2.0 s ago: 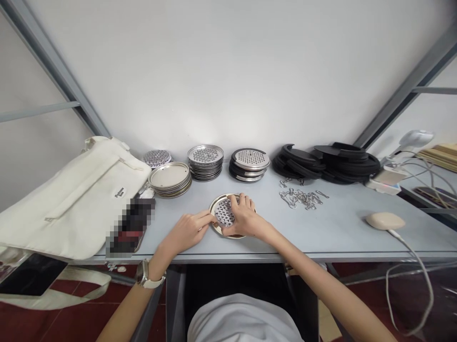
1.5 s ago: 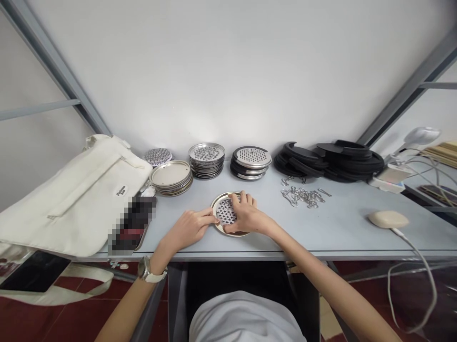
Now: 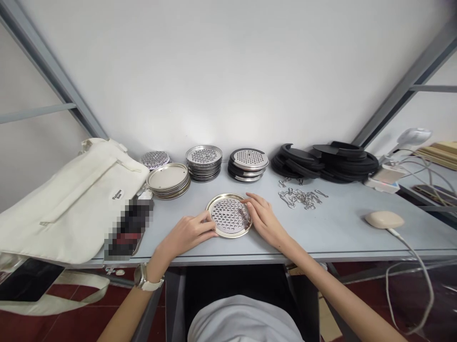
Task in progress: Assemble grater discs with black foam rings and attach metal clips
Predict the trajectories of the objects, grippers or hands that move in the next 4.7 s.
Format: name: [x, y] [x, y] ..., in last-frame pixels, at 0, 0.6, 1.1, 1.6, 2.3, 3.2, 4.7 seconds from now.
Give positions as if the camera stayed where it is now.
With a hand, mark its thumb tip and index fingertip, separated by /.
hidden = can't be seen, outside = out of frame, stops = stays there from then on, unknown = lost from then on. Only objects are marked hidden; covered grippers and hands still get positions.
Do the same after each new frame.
perforated silver metal lid: [204, 154] [204, 154] [204, 154] [207, 153] [225, 161] [231, 210] [231, 210]
left hand: [217, 233]/[214, 232] [217, 232]/[215, 230] [218, 236]/[216, 229] [203, 167]/[203, 163] [205, 167]/[206, 164] [209, 213]/[206, 207] [222, 228]/[209, 211]
right hand: [250, 204]/[240, 204] [248, 202]/[241, 203] [248, 205]/[243, 201] [249, 209]/[245, 208] [252, 205]/[249, 196] [255, 205]/[248, 206] [254, 208]/[243, 199]

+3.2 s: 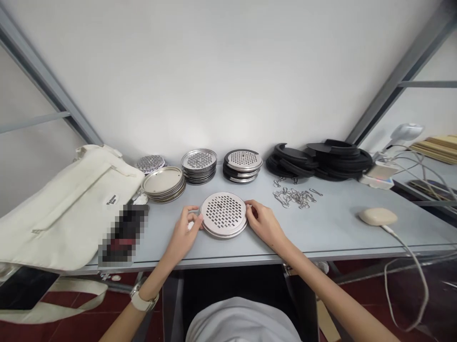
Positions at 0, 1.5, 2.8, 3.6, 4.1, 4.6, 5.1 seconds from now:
round black holder with raised rim: [333, 149] [333, 149] [333, 149] [333, 149] [328, 148] [330, 143] [212, 196]
left hand: [202, 216]/[200, 210] [216, 230]/[202, 214] [215, 228]/[205, 207] [214, 228]/[200, 207] [212, 227]/[210, 214] [213, 228]/[211, 221] [199, 228]/[203, 212]
right hand: [248, 206]/[242, 207] [247, 209]/[237, 201] [249, 210]/[237, 200] [254, 205]/[247, 203] [330, 151]/[334, 141] [333, 148]/[334, 143] [204, 190]/[216, 184]

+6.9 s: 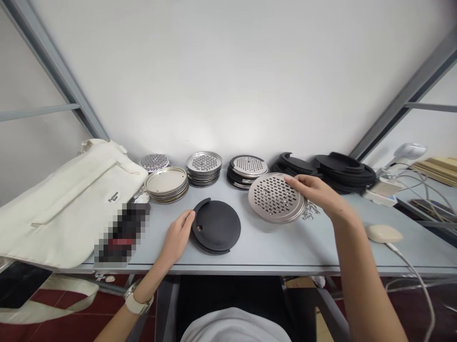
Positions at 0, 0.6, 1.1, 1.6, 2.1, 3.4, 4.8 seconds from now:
perforated silver metal lid: [276, 196] [248, 213] [235, 218] [232, 221] [233, 221] [226, 221] [229, 214]
round black holder with raised rim: [216, 226] [216, 228] [217, 228] [218, 228] [220, 228] [221, 228] [226, 220]
left hand: [195, 213]/[199, 217] [214, 234]/[203, 204] [216, 255]/[203, 203] [217, 253]/[203, 203] [217, 252]/[209, 204] [216, 255]/[208, 216] [218, 242]/[210, 223]
right hand: [287, 179]/[296, 192] [258, 199]/[261, 205] [258, 231]/[244, 202] [252, 244]/[249, 215] [240, 221]/[249, 211] [240, 228]/[236, 209] [311, 200]/[313, 200]

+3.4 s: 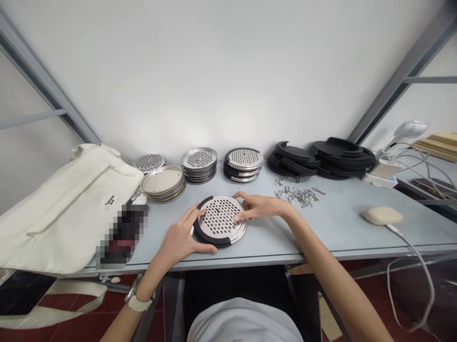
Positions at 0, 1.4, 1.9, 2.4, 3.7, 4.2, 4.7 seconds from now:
round black holder with raised rim: [218, 223] [223, 215] [221, 213] [205, 211] [227, 216] stops
left hand: [215, 250]/[205, 212] [217, 238]/[208, 219] [212, 234]/[210, 224] [184, 213]/[184, 220] [241, 185]/[238, 191] [239, 189]/[237, 192] [238, 191]/[237, 191]
right hand: [237, 222]/[233, 204] [308, 189]/[310, 188] [311, 196]/[323, 200] unknown

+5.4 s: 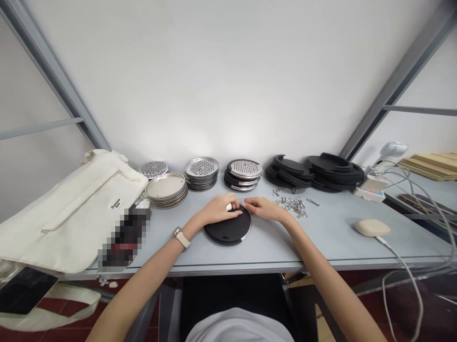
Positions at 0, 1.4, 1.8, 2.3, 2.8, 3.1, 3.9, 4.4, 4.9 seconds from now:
right hand: [243, 205]/[252, 211] [246, 213]/[254, 220] stops

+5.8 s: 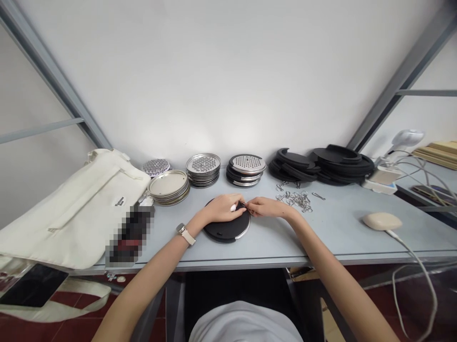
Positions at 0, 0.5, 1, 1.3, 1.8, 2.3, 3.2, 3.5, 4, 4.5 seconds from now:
left hand: [245, 210]/[243, 207] [245, 210]/[245, 206] [245, 210]/[245, 207] [245, 210]/[245, 207] [245, 211]/[245, 207] [245, 210]/[245, 207] [244, 211]/[244, 208] [245, 212]/[245, 207] [245, 211]/[244, 207] [244, 212]/[249, 197]

